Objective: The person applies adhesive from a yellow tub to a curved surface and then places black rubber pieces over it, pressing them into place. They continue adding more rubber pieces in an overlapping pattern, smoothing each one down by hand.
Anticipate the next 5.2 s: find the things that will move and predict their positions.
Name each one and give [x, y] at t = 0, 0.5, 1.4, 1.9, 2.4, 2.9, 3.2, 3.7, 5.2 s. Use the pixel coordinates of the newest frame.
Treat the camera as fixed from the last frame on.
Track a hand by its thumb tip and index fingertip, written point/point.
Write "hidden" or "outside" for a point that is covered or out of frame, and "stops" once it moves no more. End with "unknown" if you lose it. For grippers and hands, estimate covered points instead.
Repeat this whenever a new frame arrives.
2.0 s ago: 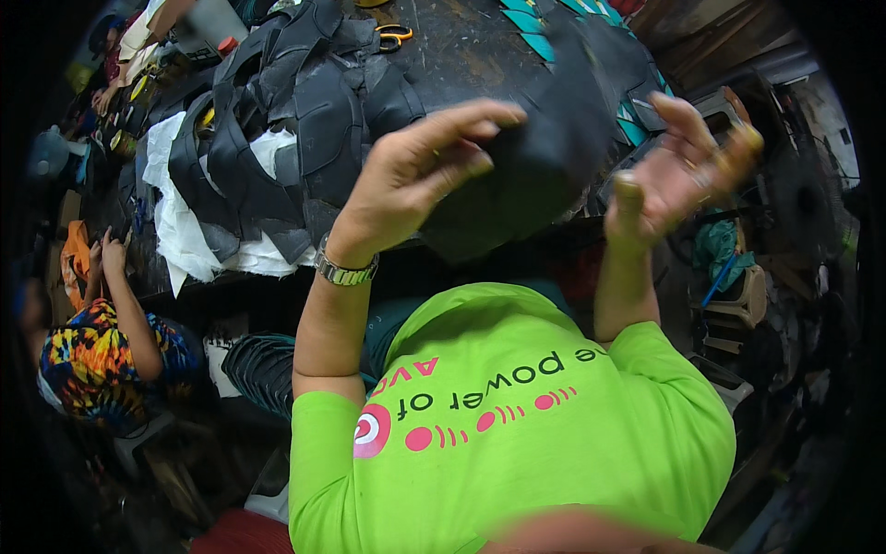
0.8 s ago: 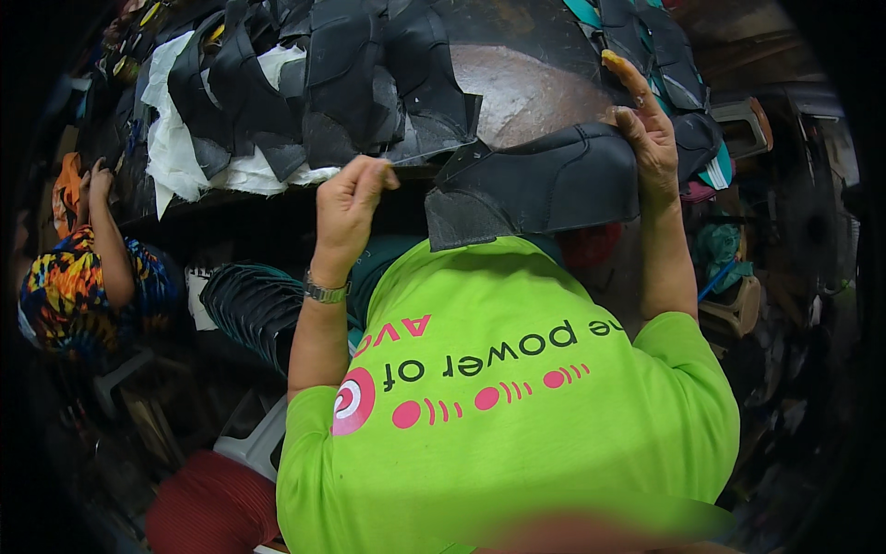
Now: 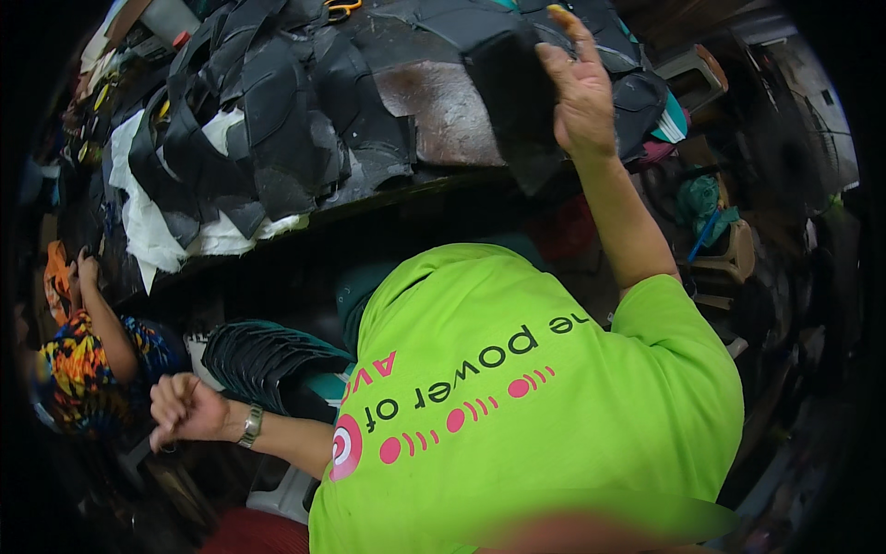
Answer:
black rubber shoe piece: [509, 86] [473, 100] [461, 84] [462, 83] [459, 94] [464, 93] [469, 83] [433, 29] [258, 110]
left hand: [154, 429]/[177, 428] [338, 277]/[338, 276] [378, 222]/[362, 206] unknown
right hand: [535, 56]/[546, 14] [491, 85]/[504, 47] [472, 102]/[505, 49] [484, 103]/[510, 50] [482, 103]/[495, 53] [483, 104]/[493, 55] [493, 99]/[501, 47] [464, 15]/outside [284, 110]/[282, 39]

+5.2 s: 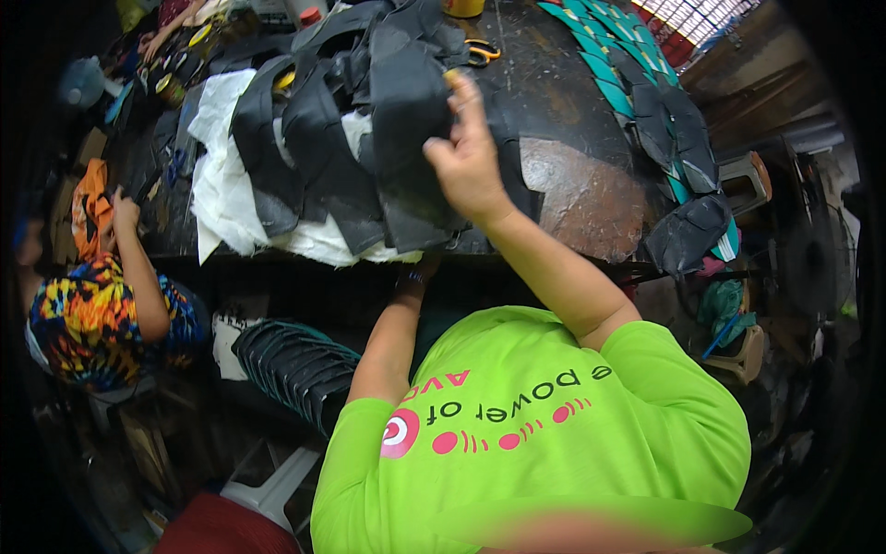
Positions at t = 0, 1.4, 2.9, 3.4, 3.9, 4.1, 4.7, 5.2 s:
black rubber shoe piece: hidden [548, 37] [571, 114] [554, 130] [552, 137] [552, 140] [560, 123] [577, 133]
right hand: [437, 143]/[457, 71] outside [603, 127]/[596, 89] [609, 141]/[599, 93] [605, 145]/[591, 101] [603, 146]/[588, 103] [613, 134]/[607, 93] [619, 144]/[622, 98]

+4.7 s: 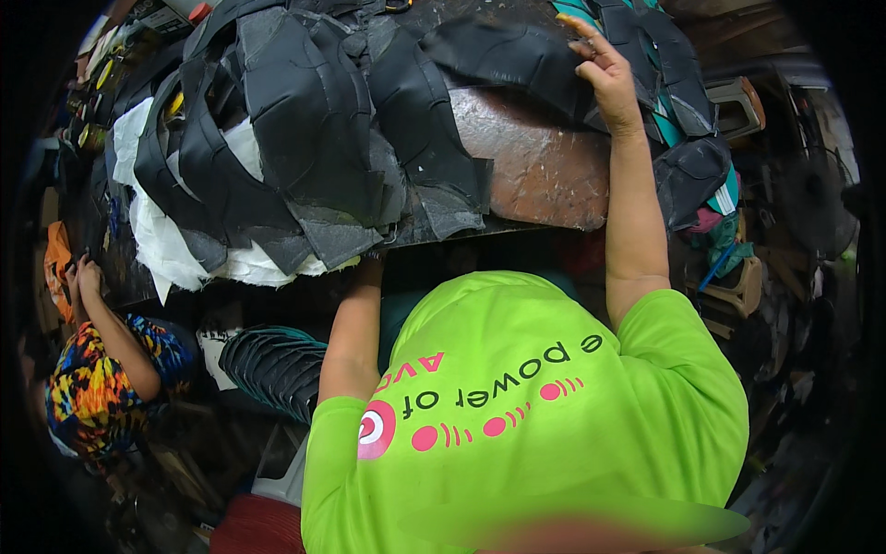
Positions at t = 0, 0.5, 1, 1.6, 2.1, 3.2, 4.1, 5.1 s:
black rubber shoe piece: [512, 58] [533, 72] [522, 106] [512, 99] [420, 108] stops
black rubber shoe piece: hidden hidden hidden hidden hidden outside [491, 25] [560, 118]
right hand: [580, 67]/[567, 19] [587, 84]/[588, 25] [561, 110]/[561, 43] [548, 108]/[560, 33] [458, 103]/[448, 23] unknown

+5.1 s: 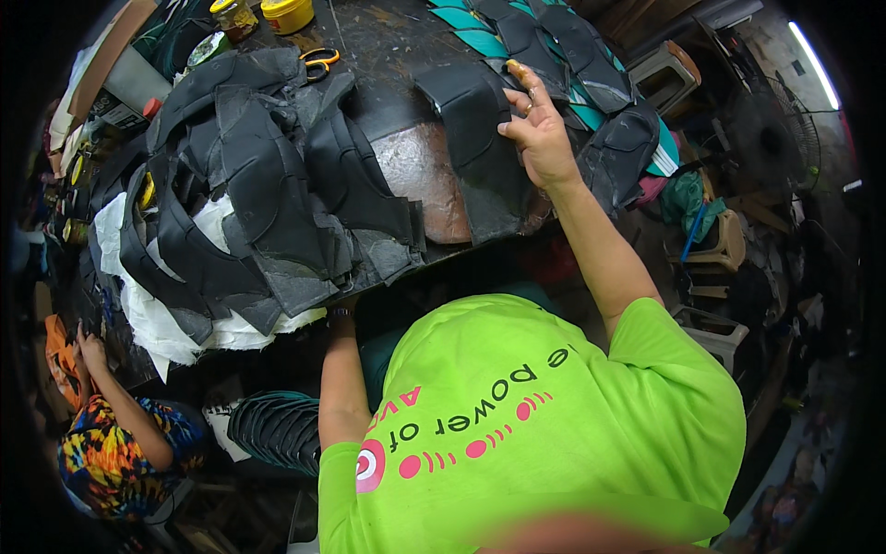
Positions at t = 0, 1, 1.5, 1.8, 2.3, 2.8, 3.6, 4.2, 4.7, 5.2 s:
black rubber shoe piece: [479, 138] [532, 47] stops
black rubber shoe piece: [215, 80] [215, 80] [215, 80] [176, 85] [245, 53] [453, 183] [475, 180] [339, 197] [186, 255] [175, 224]
left hand: [363, 274]/[336, 257] [356, 285]/[331, 272] [363, 278]/[339, 266] [365, 282]/[343, 270] [355, 279]/[334, 267] [334, 292]/[325, 285] [368, 292]/[347, 280] [386, 287]/[361, 272] stops
right hand: [502, 128]/[513, 64] [541, 32]/outside [225, 91]/[203, 36] [203, 86]/[172, 45] [336, 22]/outside [480, 146]/[495, 78] [503, 202]/[510, 113] [384, 171]/[367, 40] [202, 226]/[156, 174] [189, 95]/[145, 123]

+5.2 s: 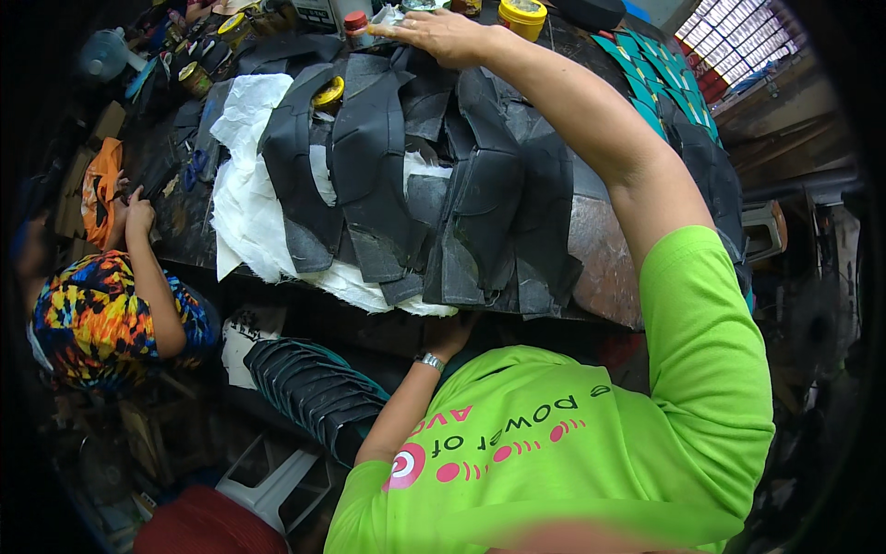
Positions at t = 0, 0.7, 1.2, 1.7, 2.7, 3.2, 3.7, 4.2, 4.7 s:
black rubber shoe piece: [415, 62] [414, 50] [457, 51] [632, 210] [632, 211] [619, 135] [597, 132] [604, 145] [605, 140]
left hand: [478, 313]/[457, 286] [452, 379]/[458, 352] [408, 148]/[344, 91] [404, 191]/[332, 149] [459, 336]/[465, 333] [457, 308]/[453, 304] [467, 304]/[457, 280] [459, 292]/[454, 277] [469, 289]/[455, 267]
right hand: [413, 35]/[361, 27] [460, 23]/outside [534, 40]/outside [648, 184]/[656, 142] [646, 217]/[666, 171] [632, 133]/[664, 101] [603, 120]/[626, 98] stops

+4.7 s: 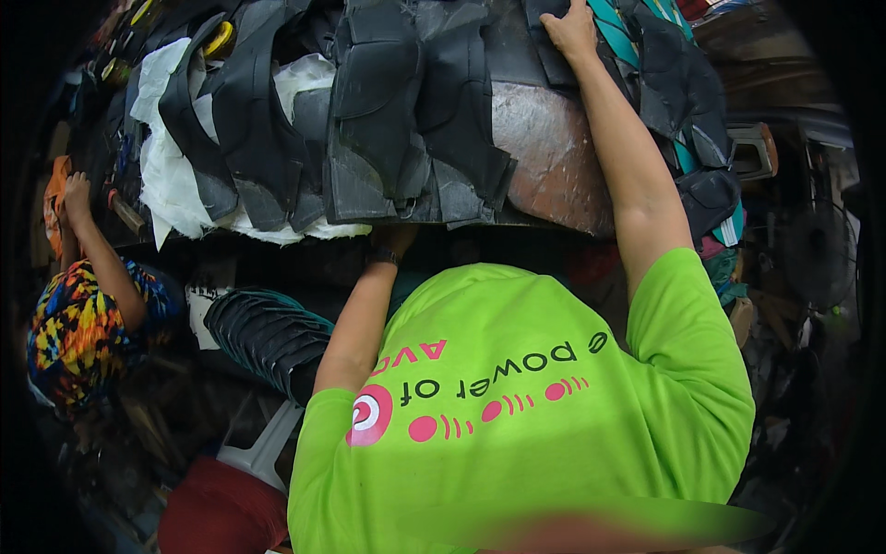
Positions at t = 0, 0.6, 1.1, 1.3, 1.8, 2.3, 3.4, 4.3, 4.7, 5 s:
black rubber shoe piece: [554, 35] [533, 35] outside outside outside hidden hidden hidden hidden hidden
black rubber shoe piece: hidden outside outside outside outside [533, 21] stops
black rubber shoe piece: hidden hidden hidden hidden hidden hidden hidden [572, 131] [570, 136] [546, 133]
right hand: [548, 19]/outside [547, 34]/outside outside outside unknown

